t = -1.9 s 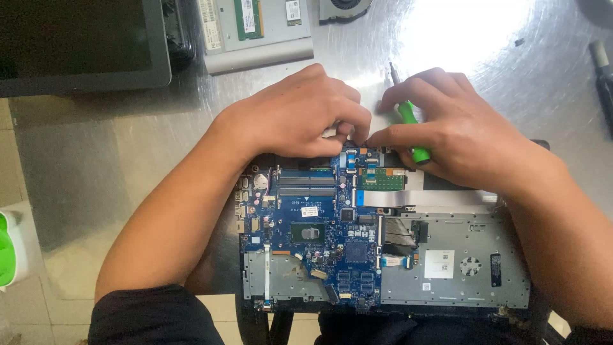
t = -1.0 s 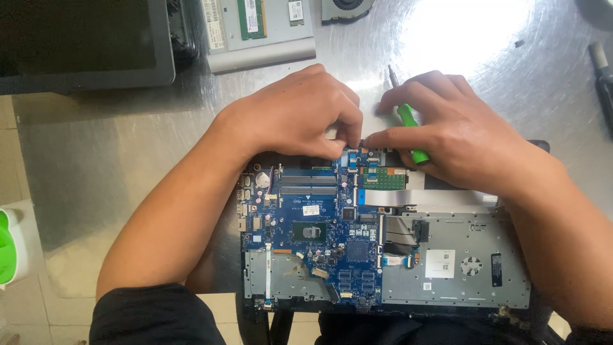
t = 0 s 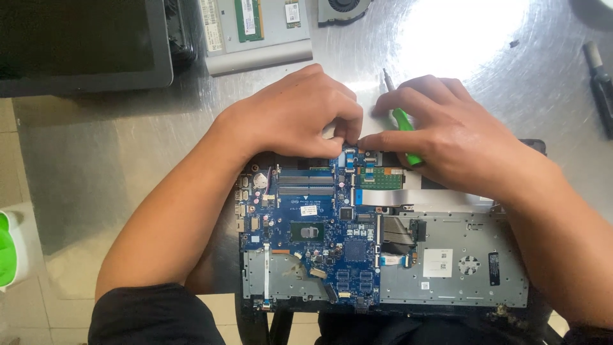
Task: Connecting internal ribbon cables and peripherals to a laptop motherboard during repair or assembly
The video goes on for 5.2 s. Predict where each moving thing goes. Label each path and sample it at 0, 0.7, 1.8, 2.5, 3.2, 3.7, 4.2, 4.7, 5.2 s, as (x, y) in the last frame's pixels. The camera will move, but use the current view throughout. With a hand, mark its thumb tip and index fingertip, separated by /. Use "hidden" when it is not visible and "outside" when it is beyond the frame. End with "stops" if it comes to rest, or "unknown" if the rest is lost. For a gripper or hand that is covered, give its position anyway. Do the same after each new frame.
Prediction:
green-handled screwdriver: (401, 118) (400, 119) (395, 122) (391, 126) (392, 125) (392, 125) (389, 125) stops
left hand: (338, 140)/(341, 147) (335, 140)/(351, 134) (353, 137)/(348, 135) (335, 133)/(331, 136) (325, 143)/(329, 146) (322, 144)/(328, 152) (336, 151)/(332, 145) (325, 139)/(333, 144) (332, 129)/(335, 133)

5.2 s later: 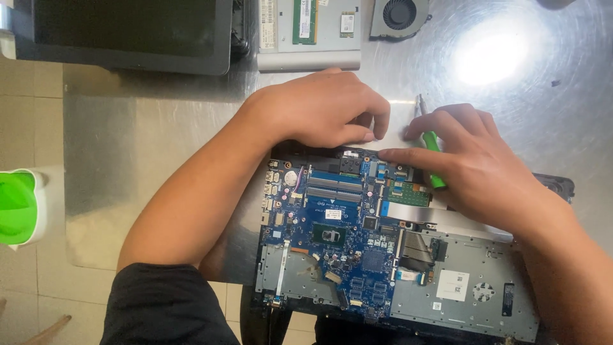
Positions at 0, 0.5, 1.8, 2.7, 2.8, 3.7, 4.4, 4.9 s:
open laptop chassis with blue motherboard: (405, 241) (405, 241) (405, 241) (410, 247) (413, 253) (403, 287) (484, 301) (544, 333)
green-handled screwdriver: (430, 141) (426, 142) hidden (589, 168) (584, 162) outside stops
left hand: (371, 138)/(371, 142) (376, 149)/(371, 137) (372, 157)/(375, 138) (353, 170)/(357, 150) (324, 194)/(327, 166) outside/(349, 296) (437, 312)/(439, 249) unknown
right hand: (418, 189)/(386, 156) (422, 173)/(384, 155) unknown

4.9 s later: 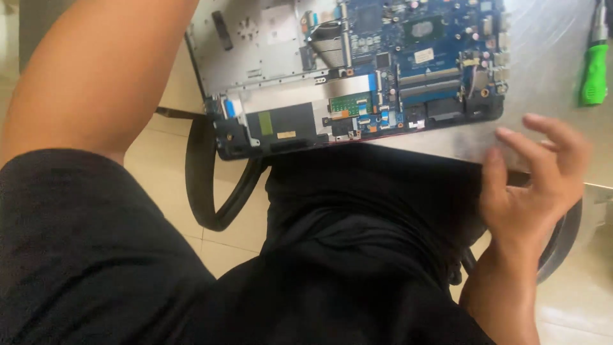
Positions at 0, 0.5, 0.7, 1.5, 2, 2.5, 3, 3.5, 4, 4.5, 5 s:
open laptop chassis with blue motherboard: (269, 55) (326, 67) (322, 75) stops
right hand: (491, 143)/(497, 133) (362, 147)/(362, 147) (357, 150)/(364, 149) (325, 160)/(328, 163) (349, 156)/(356, 155) (345, 158)/(357, 160) (358, 157)/(367, 156) (364, 157)/(371, 158) (374, 161)/(382, 153) (370, 159)/(378, 160) (370, 155)/(377, 158)

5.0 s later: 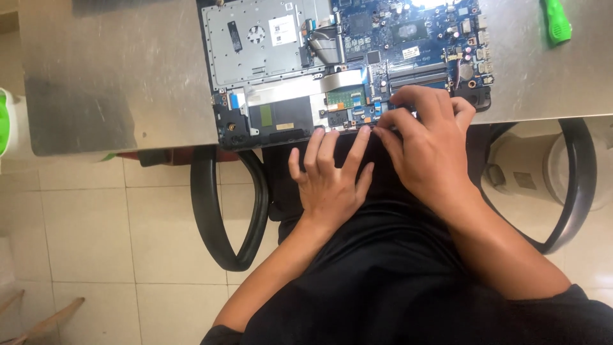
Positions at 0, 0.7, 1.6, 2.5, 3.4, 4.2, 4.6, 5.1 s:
left hand: (370, 158)/(364, 131) (368, 153)/(350, 133) (365, 149)/(369, 130) (368, 150)/(369, 128) (372, 154)/(381, 128) (387, 160)/(382, 125) (384, 156)/(385, 126) (382, 155)/(386, 127)
right hand: (379, 125)/(385, 127) (378, 128)/(386, 126) (388, 125)/(395, 123) (385, 123)/(390, 118) (401, 123)/(404, 118) (401, 122)/(405, 115) (401, 117)/(408, 115) (418, 116)/(423, 105)

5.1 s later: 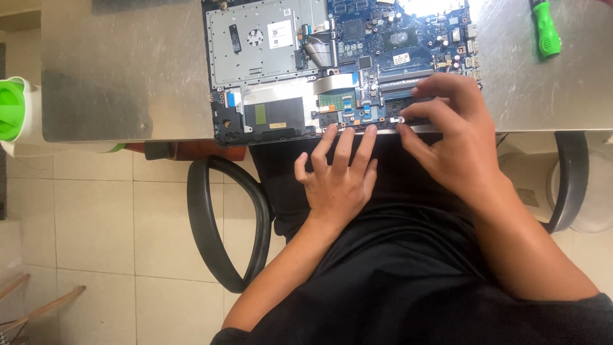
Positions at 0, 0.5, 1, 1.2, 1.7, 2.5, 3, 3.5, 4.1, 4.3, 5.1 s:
left hand: (370, 158)/(373, 130) (374, 155)/(380, 128) (378, 157)/(375, 128) (378, 158)/(375, 128) (375, 159)/(360, 129) (320, 156)/(303, 138) (305, 147)/(304, 133) (302, 152)/(310, 133) (308, 149)/(306, 133) (307, 145)/(308, 132) (319, 153)/(316, 133)
right hand: (403, 120)/(407, 109) (399, 121)/(402, 120) (395, 121)/(394, 121) (395, 122)/(393, 120) (393, 129)/(393, 123) (344, 128)/(350, 130) (334, 128)/(338, 131) (326, 128)/(332, 127) (319, 126)/(321, 129) (318, 124)/(319, 129) (331, 126)/(340, 122)

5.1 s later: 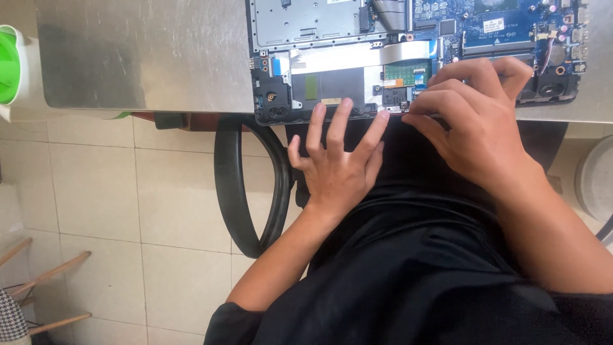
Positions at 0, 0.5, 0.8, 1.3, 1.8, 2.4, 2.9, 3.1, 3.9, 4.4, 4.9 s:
left hand: (377, 136)/(383, 114) (398, 144)/(401, 114) (398, 140)/(402, 112) (400, 135)/(413, 110) (418, 145)/(419, 110) (433, 149)/(428, 112) (424, 136)/(430, 111) (426, 140)/(431, 112) (428, 133)/(441, 108) (428, 145)/(443, 111) (437, 150)/(442, 111)
right hand: (403, 106)/(419, 102) (413, 112)/(426, 105) (428, 109)/(442, 101) (436, 106)/(455, 97) (442, 110)/(453, 107) (448, 107)/(454, 108) (450, 106)/(458, 106) (451, 104)/(458, 106) (464, 111)/(468, 110) (467, 106)/(477, 104) (472, 105)/(484, 104)

